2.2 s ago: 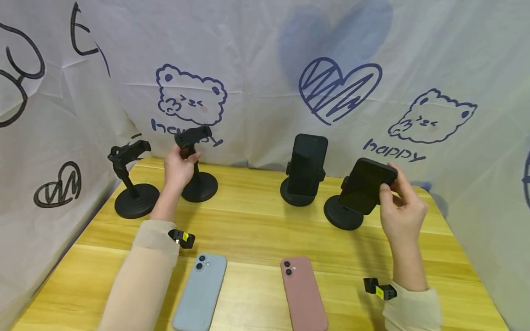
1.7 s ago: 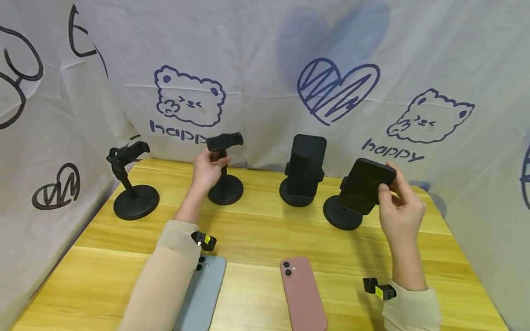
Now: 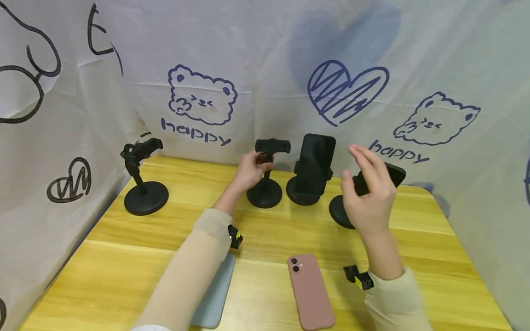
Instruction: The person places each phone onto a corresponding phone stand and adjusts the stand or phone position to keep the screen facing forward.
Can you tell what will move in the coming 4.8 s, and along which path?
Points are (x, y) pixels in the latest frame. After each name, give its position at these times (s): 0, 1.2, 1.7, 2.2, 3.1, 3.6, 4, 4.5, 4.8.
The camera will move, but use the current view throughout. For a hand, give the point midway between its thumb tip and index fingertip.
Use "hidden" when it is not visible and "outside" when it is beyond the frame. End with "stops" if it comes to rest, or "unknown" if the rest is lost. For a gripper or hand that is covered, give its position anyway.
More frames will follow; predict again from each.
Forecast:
light blue phone: (217, 292) (217, 292) (217, 292) (217, 292) (217, 292) (211, 291) (211, 289) (221, 259) (234, 227)
left hand: (272, 162) (271, 161) (271, 161) (256, 158) (219, 227) (224, 265) (225, 266) (233, 238) (241, 215)
right hand: (341, 158) (280, 147) stops

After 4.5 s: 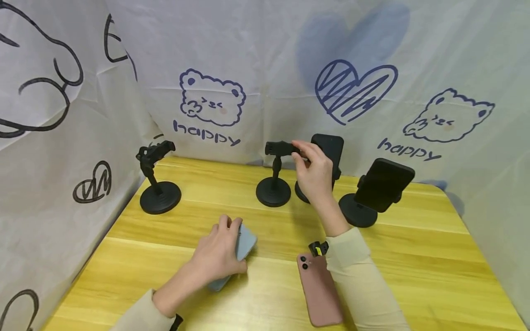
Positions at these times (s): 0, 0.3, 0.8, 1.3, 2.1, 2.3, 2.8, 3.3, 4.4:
black phone stand: (276, 173) (276, 172) (271, 161) (273, 153) (270, 146) stops
light blue phone: (232, 256) (244, 225) (259, 187) (264, 175) (269, 179) (272, 181) (278, 180) (282, 174) (275, 167)
left hand: (243, 236) (250, 213) (264, 181) (270, 169) (276, 175) (279, 177) (285, 180) (285, 182) (279, 181)
right hand: (289, 148) (289, 148) (288, 148) (291, 149) (288, 174) (288, 178) (295, 176) (308, 172) (312, 165)

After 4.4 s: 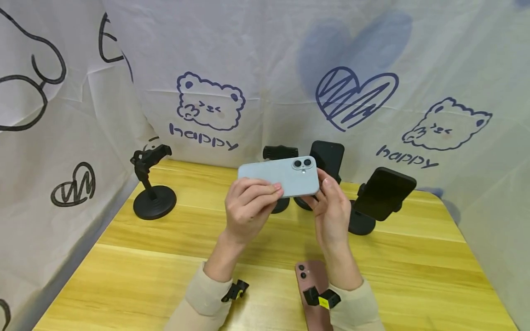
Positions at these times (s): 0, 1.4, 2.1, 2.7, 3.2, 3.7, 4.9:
black phone stand: (280, 154) (280, 154) (280, 154) (280, 154) (279, 170) (271, 172) (274, 175)
light blue phone: (279, 178) (289, 180) (292, 181) (300, 181) (304, 181) (314, 157) (295, 123)
left hand: (280, 190) (273, 181) (273, 183) (253, 159) (267, 152) stops
right hand: (313, 173) (298, 183) (296, 184) (304, 183) (309, 180) (316, 160) (299, 124)

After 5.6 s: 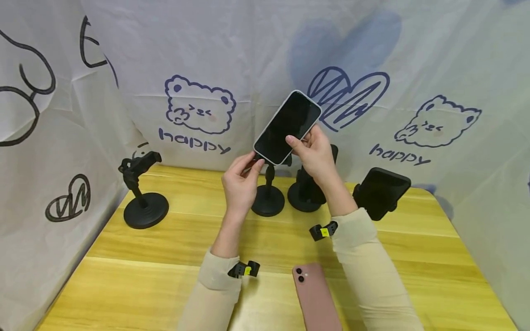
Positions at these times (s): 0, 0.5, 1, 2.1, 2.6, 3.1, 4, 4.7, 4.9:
light blue phone: (287, 128) (288, 128) (288, 129) (282, 131) (279, 133) (279, 131) (276, 134) stops
right hand: (288, 133) (288, 133) (288, 134) (285, 138) (281, 135) (289, 121) (287, 113) (287, 117) (287, 117)

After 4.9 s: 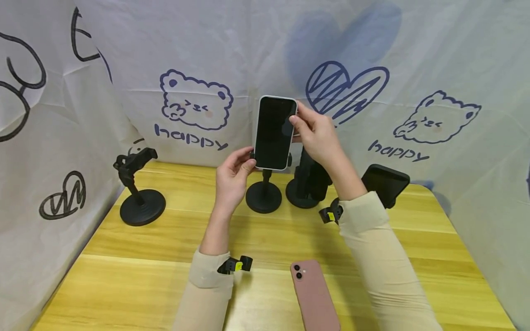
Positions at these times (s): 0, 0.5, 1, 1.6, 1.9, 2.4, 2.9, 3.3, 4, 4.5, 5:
black phone stand: (266, 179) (266, 180) (267, 180) (266, 183) (266, 184) (266, 185) stops
light blue phone: (275, 133) (274, 136) (275, 137) (274, 143) (274, 144) (273, 148) stops
right hand: (285, 114) (285, 117) (288, 118) (286, 125) (286, 126) (285, 128) (285, 129) (285, 133) (286, 132) (288, 152) (288, 157)

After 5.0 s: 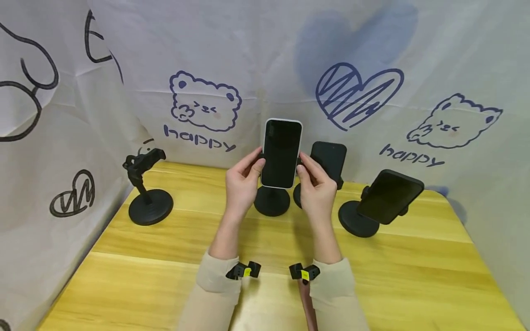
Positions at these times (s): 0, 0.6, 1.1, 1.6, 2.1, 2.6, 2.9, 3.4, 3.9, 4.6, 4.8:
black phone stand: (142, 188) (142, 188) (142, 188) (142, 188) (141, 186) (141, 186) (142, 186) (166, 183) (197, 183) (227, 187) (225, 187)
left hand: (262, 155) (253, 154) (168, 168) (117, 184) (136, 175) (137, 174) (139, 171) (162, 168) (195, 168) (225, 169) (224, 170)

